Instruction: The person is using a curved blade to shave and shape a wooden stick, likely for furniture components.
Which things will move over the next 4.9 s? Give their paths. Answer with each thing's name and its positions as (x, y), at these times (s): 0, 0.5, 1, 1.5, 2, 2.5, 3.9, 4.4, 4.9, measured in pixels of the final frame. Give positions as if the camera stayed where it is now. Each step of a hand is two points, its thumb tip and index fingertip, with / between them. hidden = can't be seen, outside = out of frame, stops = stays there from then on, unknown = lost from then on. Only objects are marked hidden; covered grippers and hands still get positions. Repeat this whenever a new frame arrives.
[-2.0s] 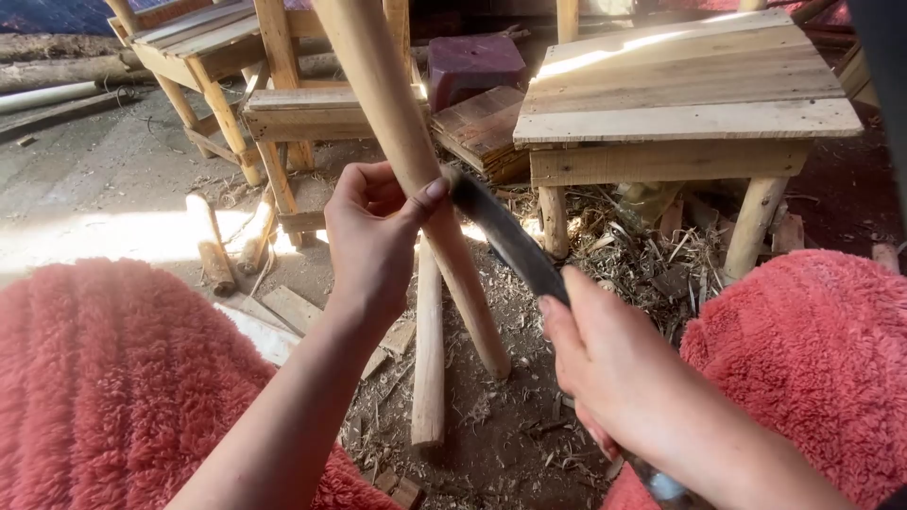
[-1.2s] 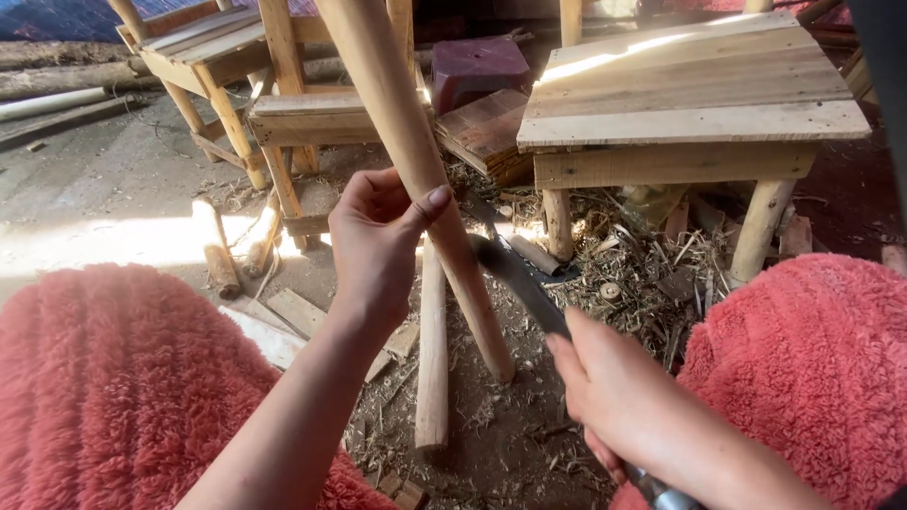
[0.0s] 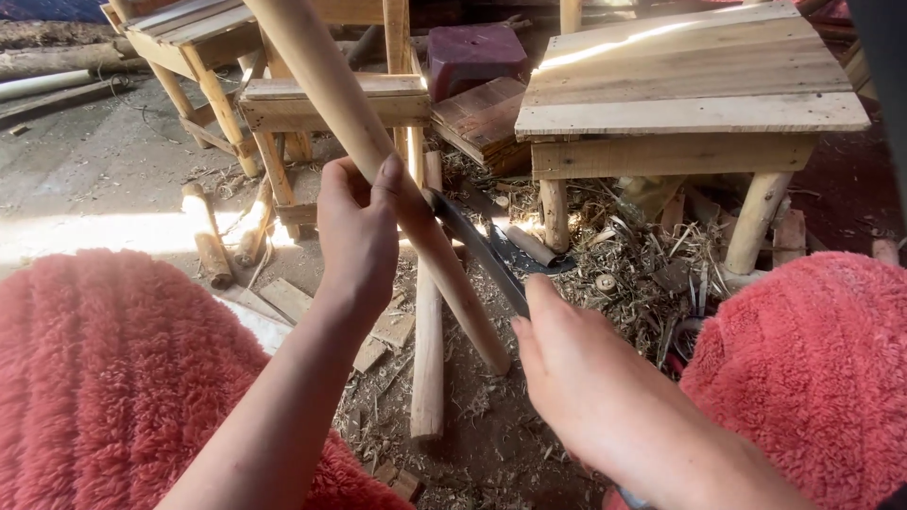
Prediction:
peeled wooden stick: (380, 167) (387, 165) (316, 182) (233, 159) (229, 185) (230, 197) (235, 187) (224, 186) (224, 192)
curved billhook knife with wooden handle: (533, 320) (541, 330) (500, 349) (533, 332) (490, 340) (526, 347) (556, 346) (496, 338) (559, 326)
left hand: (391, 160)/(391, 169) (408, 171)/(395, 171) (378, 186)/(373, 197) (170, 89)/(190, 111) (172, 124)/(195, 151) (175, 135)/(201, 164) (177, 126)/(191, 149) (174, 130)/(190, 154) (159, 130)/(186, 158)
right hand: (518, 337)/(524, 351) (526, 338)/(524, 325) (492, 369)/(492, 356) (543, 372)/(525, 337) (501, 374)/(496, 350) (533, 372)/(527, 365) (550, 362)/(549, 382) (505, 373)/(500, 347) (563, 351)/(557, 353)

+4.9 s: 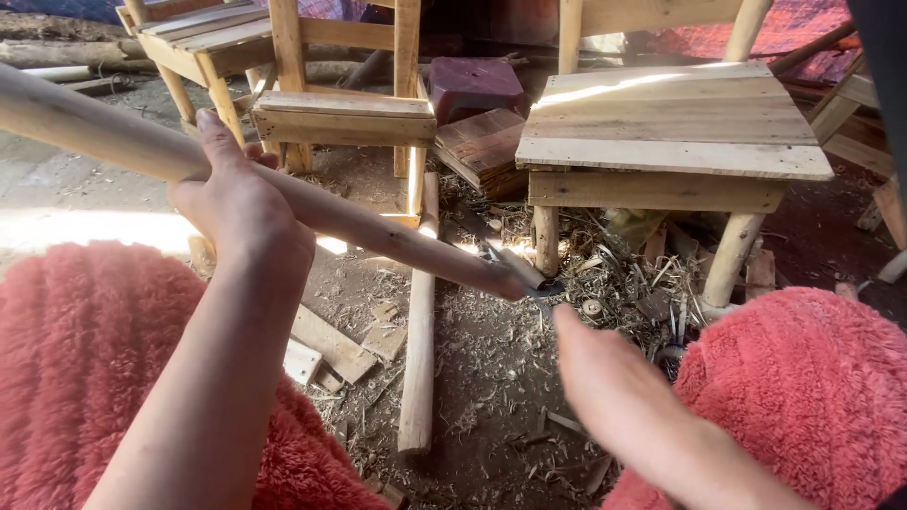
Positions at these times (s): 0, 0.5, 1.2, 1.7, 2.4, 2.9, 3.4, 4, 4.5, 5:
peeled wooden stick: (248, 184) (268, 193) (275, 173) (274, 188) (279, 170) (242, 182) (279, 188) (277, 187) (285, 173) (293, 163)
curved billhook knife with wooden handle: (561, 329) (570, 311) (569, 321) (580, 304) (575, 314) (637, 307) (595, 295) (594, 297) (586, 293) (574, 297)
left hand: (196, 121)/(212, 150) (247, 145)/(263, 183) (265, 119)/(273, 161) (269, 145)/(272, 183) (259, 115)/(259, 148) (149, 127)/(169, 143) (272, 137)/(283, 158) (255, 130)/(271, 156) (272, 108)/(290, 139) (289, 108)/(309, 140)
right hand: (565, 352)/(558, 354) (539, 249)/(563, 248) (538, 282)/(540, 263) (554, 271)/(554, 249) (560, 309)/(562, 288) (606, 265)/(598, 246) (561, 241)/(569, 215) (563, 256)/(544, 236) (565, 233)/(525, 242) (551, 249)/(519, 243)

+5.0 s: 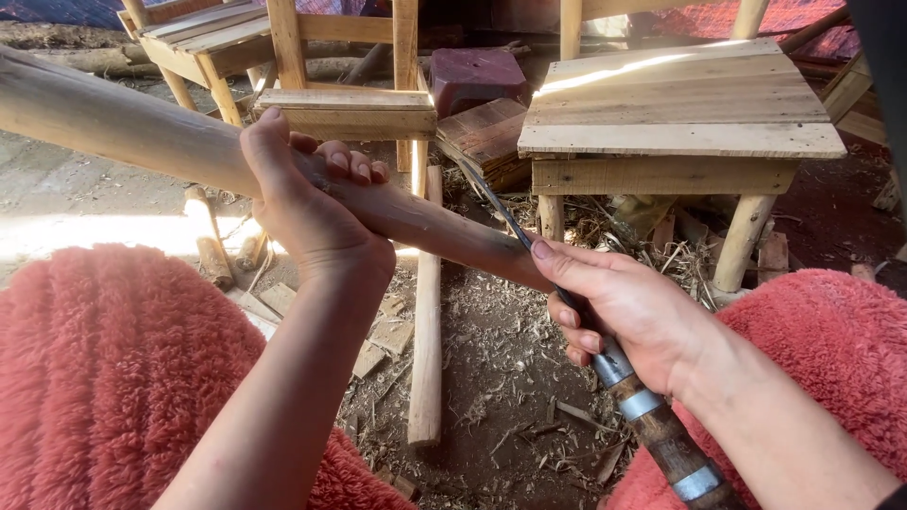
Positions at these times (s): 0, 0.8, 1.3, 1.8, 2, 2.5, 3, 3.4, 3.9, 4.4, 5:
peeled wooden stick: (283, 170) (282, 170) (294, 167) (373, 169) (384, 167) (391, 178) (395, 177) (401, 180) (385, 180) (394, 175) (409, 180)
curved billhook knife with wooden handle: (571, 297) (607, 309) (547, 318) (547, 310) (542, 317) (549, 332) (544, 303) (548, 324) (537, 324) (541, 332) (546, 320)
left hand: (277, 116)/(299, 146) (289, 112)/(294, 136) (329, 153)/(328, 162) (391, 156)/(400, 167) (407, 161)/(372, 165) (415, 167)/(378, 174) (417, 161)/(381, 171) (421, 162)/(385, 171) (409, 167)/(374, 176) (421, 168)/(384, 179) (437, 164)/(398, 180)
right hand: (546, 250)/(515, 244) (581, 272)/(567, 255) (517, 301)/(509, 288) (521, 308)/(508, 302) (522, 328)/(521, 331) (533, 340)/(533, 348) (524, 319)/(516, 315) (533, 335)/(530, 334) (519, 336)/(516, 333) (526, 341)/(523, 345) (526, 333)/(520, 336)

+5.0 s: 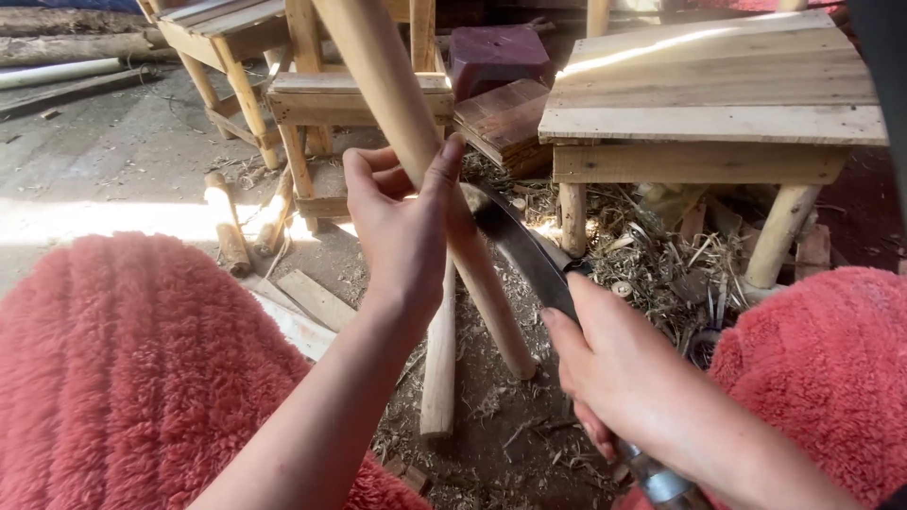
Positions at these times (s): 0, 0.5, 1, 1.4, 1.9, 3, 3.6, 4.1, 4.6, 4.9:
peeled wooden stick: (425, 163) (412, 165) (421, 166) (426, 167) (344, 165) (325, 188) (312, 219) (324, 209) stops
curved billhook knife with wooden handle: (570, 315) (556, 327) (572, 350) (577, 361) (605, 338) (567, 311) (537, 305) (554, 309) (548, 312) (578, 321)
left hand: (456, 145)/(414, 163) (435, 147)/(400, 162) (448, 146)/(412, 161) (452, 148)/(415, 164) (347, 81)/(335, 86) (336, 117)/(320, 133) (313, 164)/(216, 134) (345, 156)/(210, 129) (304, 130)/(308, 138) (326, 150)/(316, 167)
right hand: (548, 328)/(541, 331) (540, 336)/(541, 337) (552, 358)/(545, 365) (562, 374)/(559, 382) (602, 328)/(584, 355) (565, 309)/(539, 267) (536, 309)/(504, 261) (558, 314)/(522, 266) (546, 315)/(513, 263) (577, 325)/(548, 274)

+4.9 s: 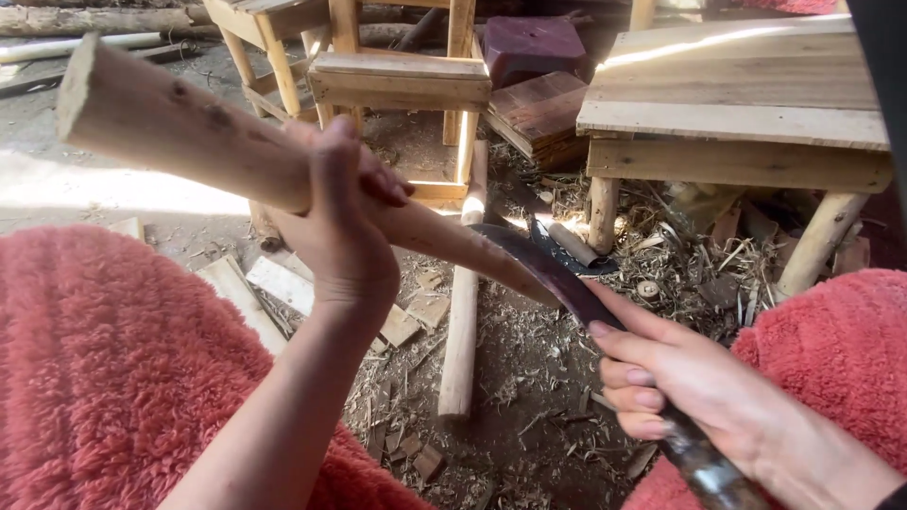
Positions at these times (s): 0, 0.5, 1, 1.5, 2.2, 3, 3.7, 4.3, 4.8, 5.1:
peeled wooden stick: (340, 195) (352, 206) (351, 193) (386, 197) (390, 203) (377, 182) (377, 182) (372, 177) (360, 166) (352, 169)
curved billhook knife with wooden handle: (607, 329) (605, 335) (570, 314) (605, 323) (609, 330) (578, 319) (586, 317) (601, 326) (580, 317) (622, 345)
left hand: (353, 133)/(342, 151) (371, 145)/(342, 143) (366, 128)/(308, 125) (405, 137)/(366, 123) (409, 135)/(380, 144) (369, 120)/(352, 126) (386, 134)/(379, 135) (399, 100)/(381, 131) (384, 90)/(350, 115) (343, 78)/(346, 107)
right hand: (605, 334)/(576, 276) (609, 341)/(578, 295) (581, 319)/(528, 260) (608, 328)/(577, 277) (614, 334)/(584, 281) (595, 328)/(544, 266) (596, 323)/(546, 259) (604, 328)/(568, 274) (590, 319)/(543, 265) (617, 333)/(604, 309)

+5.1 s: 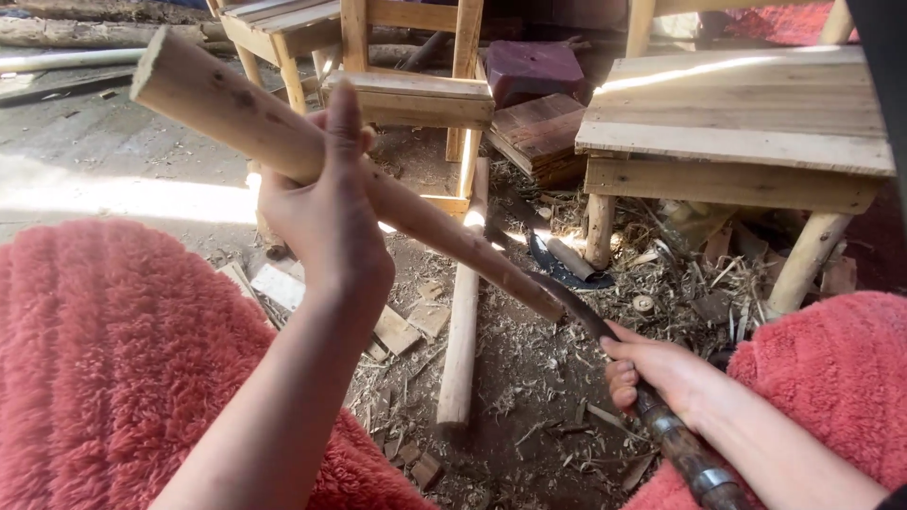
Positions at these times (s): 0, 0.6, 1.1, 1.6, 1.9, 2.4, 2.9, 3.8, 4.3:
peeled wooden stick: (354, 181) (321, 194) (320, 195) (319, 202) (320, 204) (321, 202) (343, 209) (336, 201) (332, 197)
curved billhook knife with wooden handle: (615, 351) (603, 362) (617, 360) (614, 360) (618, 359) (608, 357) (635, 373) (593, 352) (582, 341)
left hand: (347, 97)/(349, 123) (297, 119)/(291, 140) (296, 126)/(286, 151) (294, 132)/(283, 150) (293, 135)/(286, 142) (305, 134)/(297, 144) (316, 134)/(296, 125) (331, 126)/(338, 132) (316, 122)/(286, 136)
right hand: (610, 339)/(598, 316) (599, 345)/(579, 329) (611, 347)/(591, 323) (608, 348)/(588, 327) (610, 348)/(592, 327) (600, 343)/(578, 324) (625, 360)/(614, 341) (599, 359)/(567, 314) (583, 346)/(552, 297)

